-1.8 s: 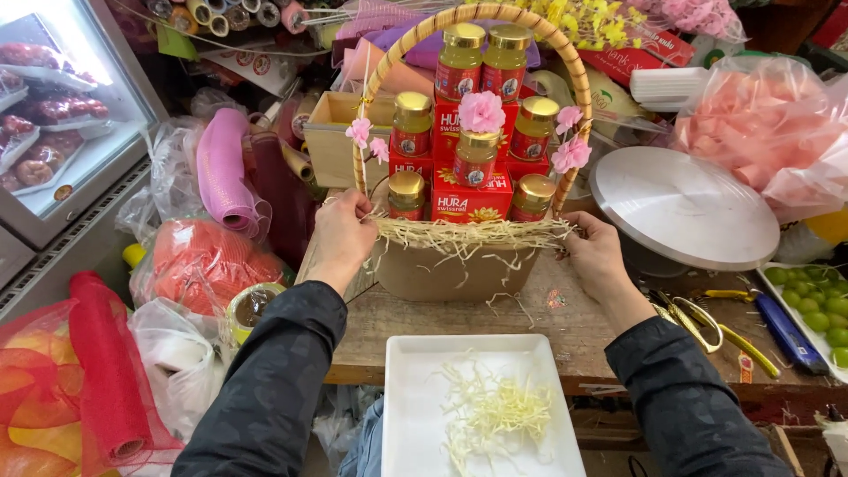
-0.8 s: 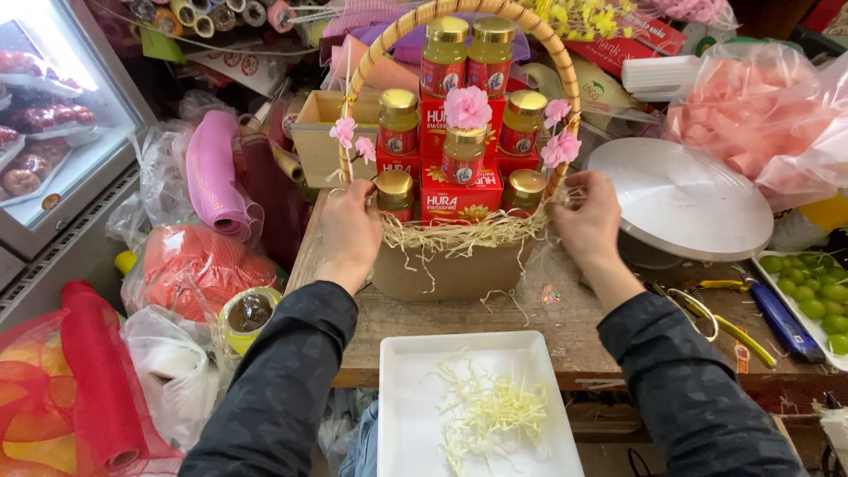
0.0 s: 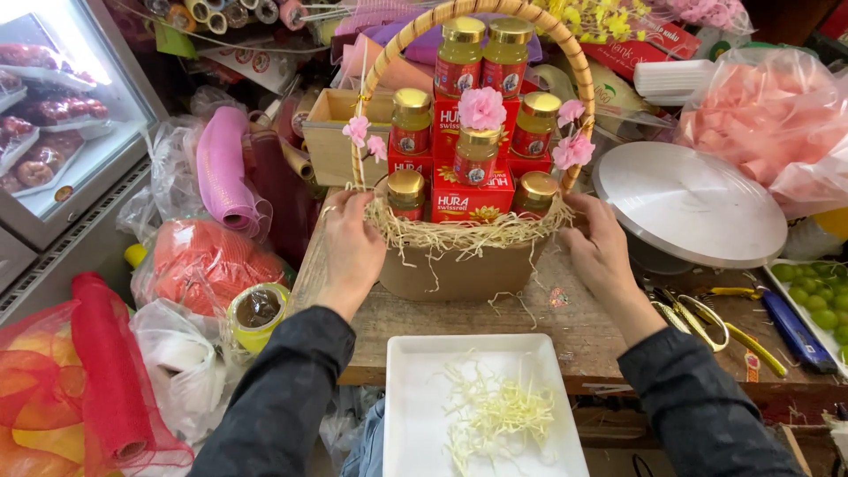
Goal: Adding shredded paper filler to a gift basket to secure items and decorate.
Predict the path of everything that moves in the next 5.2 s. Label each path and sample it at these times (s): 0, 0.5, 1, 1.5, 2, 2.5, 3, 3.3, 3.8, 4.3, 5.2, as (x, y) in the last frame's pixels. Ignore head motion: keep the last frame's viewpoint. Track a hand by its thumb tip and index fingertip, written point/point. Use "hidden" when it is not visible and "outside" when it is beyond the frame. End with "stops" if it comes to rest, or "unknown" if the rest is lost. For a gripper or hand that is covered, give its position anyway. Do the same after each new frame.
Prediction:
long bunch of cream shredded paper: (468, 237) (473, 234) (469, 232) (468, 236) (465, 236) (465, 236) (468, 240) (464, 239) (464, 237) (500, 238) (494, 241)
left hand: (368, 229)/(375, 202) (406, 243)/(391, 206) (386, 259)/(379, 199) (371, 257)/(367, 195) (368, 268)/(345, 211) (429, 277)/(432, 282) (435, 248)/(432, 236) (438, 257)/(434, 240) (424, 252)/(418, 243) (436, 256)/(439, 257) (420, 209)/(416, 213)
right hand: (561, 235)/(563, 198) (551, 268)/(554, 209) (564, 263)/(560, 207) (567, 253)/(562, 193) (582, 254)/(583, 205) (504, 303)/(500, 295) (496, 255)/(499, 239) (493, 267)/(489, 239) (502, 239)/(497, 224) (419, 224)/(410, 220) (436, 274)/(421, 236)

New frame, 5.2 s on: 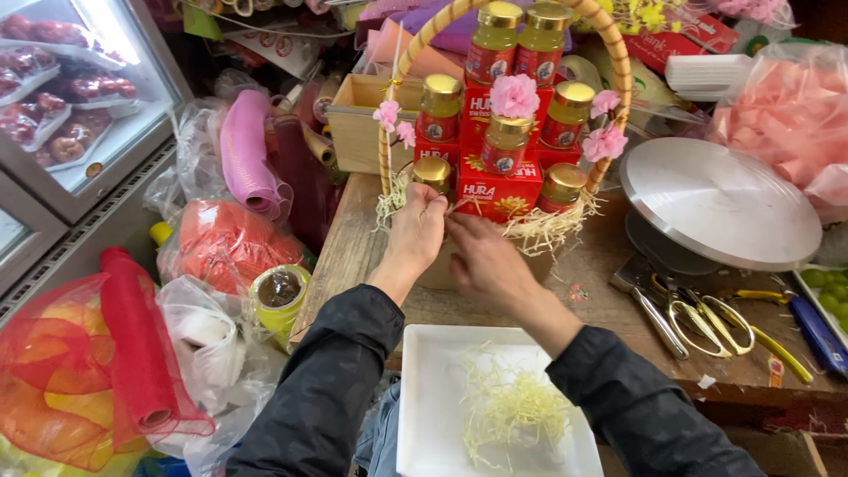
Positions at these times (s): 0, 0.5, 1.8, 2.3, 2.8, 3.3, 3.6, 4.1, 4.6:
left hand: (444, 196)/(439, 200) (355, 205)/(356, 208) (405, 118)/(397, 134) (400, 128)/(406, 165) (408, 129)/(409, 133) (416, 110)/(416, 124) (392, 120)/(410, 126) (315, 148)/(371, 167) (366, 121)/(385, 149)
right hand: (456, 262)/(443, 223) (443, 264)/(433, 225) (443, 266)/(431, 224) (443, 266)/(431, 225) (441, 264)/(432, 224) stops

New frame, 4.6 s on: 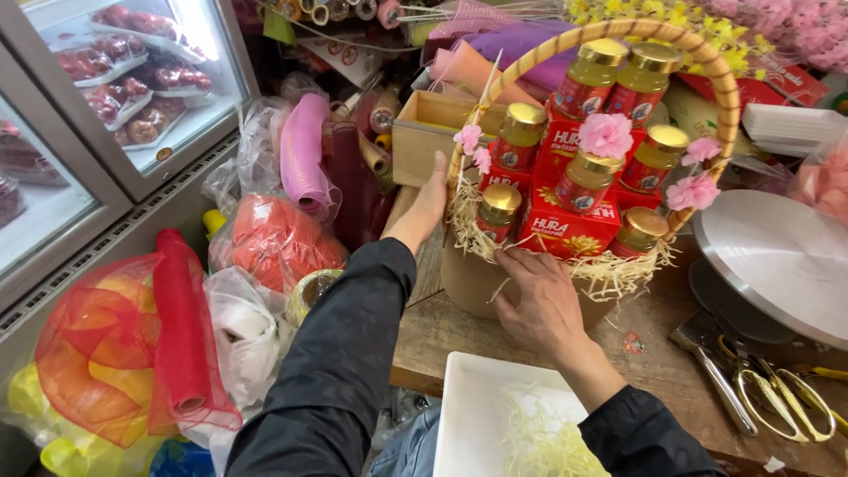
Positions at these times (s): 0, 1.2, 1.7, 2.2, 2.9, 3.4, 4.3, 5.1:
left hand: (449, 144)/(456, 172) (430, 156)/(461, 186) (496, 252)/(479, 244) (545, 276)/(533, 234) (562, 295)/(540, 268) (562, 291)/(553, 264) (553, 302)/(548, 270) (511, 245)/(513, 226)
right hand: (499, 297)/(497, 254) (498, 291)/(497, 257) (501, 294)/(497, 259) (517, 298)/(516, 263) (683, 324)/(687, 292) (674, 318)/(696, 255) (642, 329)/(624, 279) (524, 311)/(509, 262)

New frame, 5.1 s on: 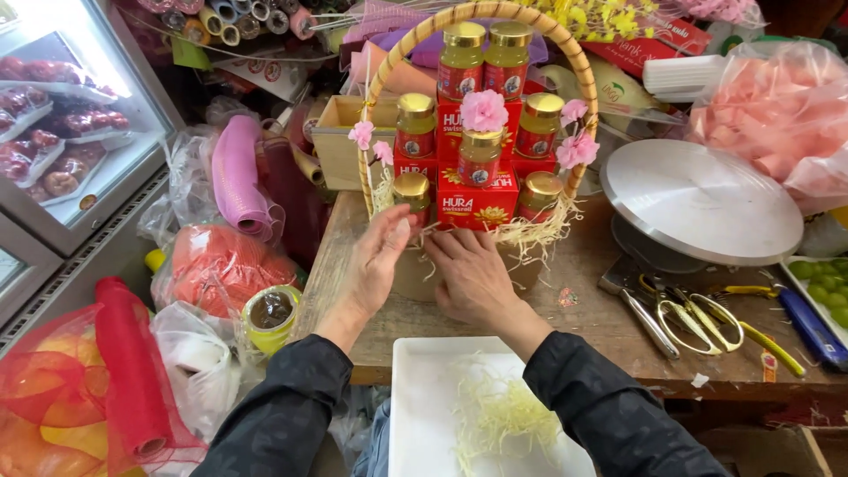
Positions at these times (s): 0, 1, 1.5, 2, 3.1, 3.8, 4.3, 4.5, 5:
long bunch of cream shredded paper: (500, 235) (500, 235) (475, 238) (472, 242) stops
left hand: (406, 225)/(412, 207) (440, 268)/(446, 270) (427, 227)/(441, 227) (388, 266)/(385, 260) (422, 227)/(435, 233) (408, 248)/(407, 219) (431, 257)/(435, 241) (431, 261)/(434, 242) (427, 268)/(436, 233)
right hand: (446, 285)/(424, 243) (518, 292)/(501, 294) (520, 231)/(499, 231) (593, 288)/(584, 273) (486, 237)/(476, 229) (469, 271)/(438, 243) (492, 265)/(472, 235) (512, 278)/(503, 239) (569, 294)/(571, 266)

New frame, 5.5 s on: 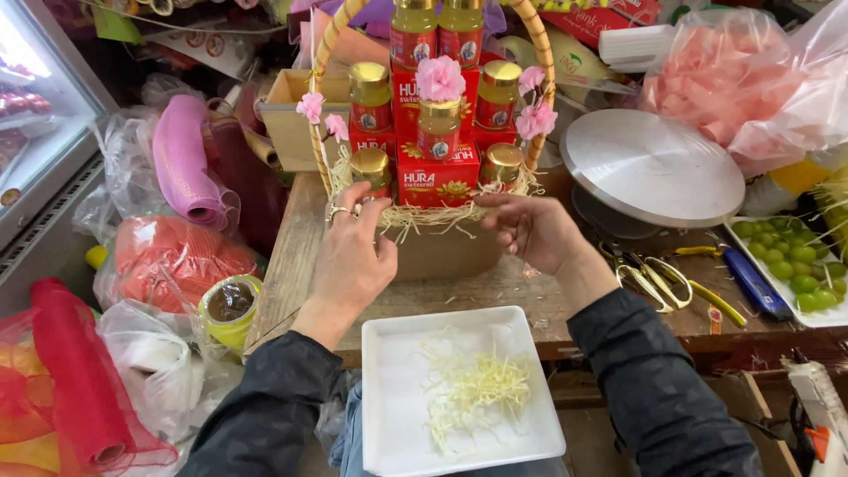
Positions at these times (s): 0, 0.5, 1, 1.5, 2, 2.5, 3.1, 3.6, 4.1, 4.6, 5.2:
small clump of pale yellow shredded paper: (481, 384) (481, 384) (481, 384) (481, 384) (481, 384) (481, 384) (481, 384) (481, 384) (446, 393) (491, 363) (679, 390)
white square foam tray: (458, 387) (458, 387) (458, 387) (458, 387) (458, 387) (458, 387) (458, 387) (458, 387) (458, 387) (449, 389) (535, 431)
left hand: (379, 246)/(386, 208) (467, 236)/(491, 198) (466, 241)/(485, 206) (477, 241)/(496, 210) (483, 241)/(500, 211) (460, 249)/(491, 198) (455, 203)/(456, 181) (396, 319)/(392, 297) (444, 396)/(440, 393) (378, 416)/(362, 391) (434, 443)/(428, 414)
right hand: (505, 208)/(482, 200) (489, 226)/(482, 214) (525, 231)/(531, 185) (532, 225)/(518, 176) (535, 213)/(529, 156) (592, 321)/(600, 259) (540, 346)/(526, 319) (476, 297)/(471, 295) (450, 400)/(435, 362) (501, 377)/(480, 353) (685, 376)/(676, 351)

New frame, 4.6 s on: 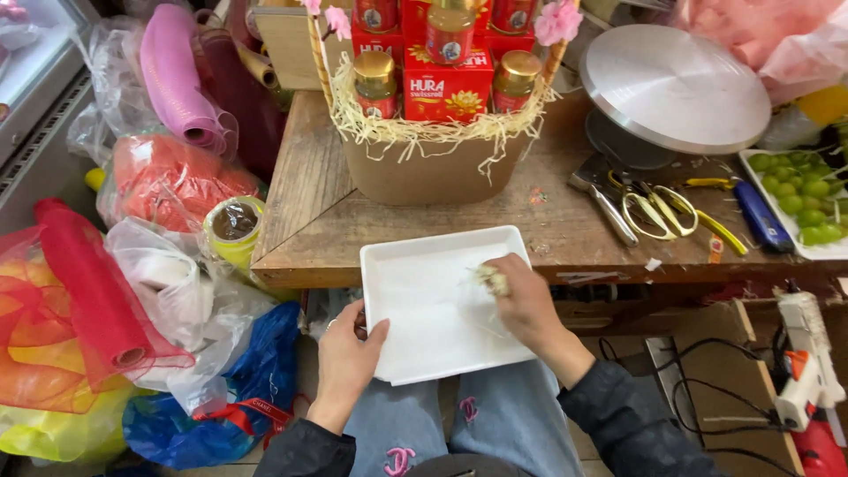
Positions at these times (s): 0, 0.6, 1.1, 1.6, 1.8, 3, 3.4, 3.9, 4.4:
small clump of pale yellow shredded paper: (493, 281) (674, 301) outside outside outside (449, 56) (455, 65) stops
white square foam tray: (452, 303) (531, 340) (702, 114) outside stops
left hand: (384, 323)/(369, 303) (437, 346)/(431, 322) (655, 125)/(601, 124) unknown
right hand: (502, 293)/(483, 270) (684, 284)/(678, 262) outside outside outside (487, 17)/(462, 19) (516, 30)/(492, 34) (511, 35)/(506, 59) (520, 33)/(508, 62)

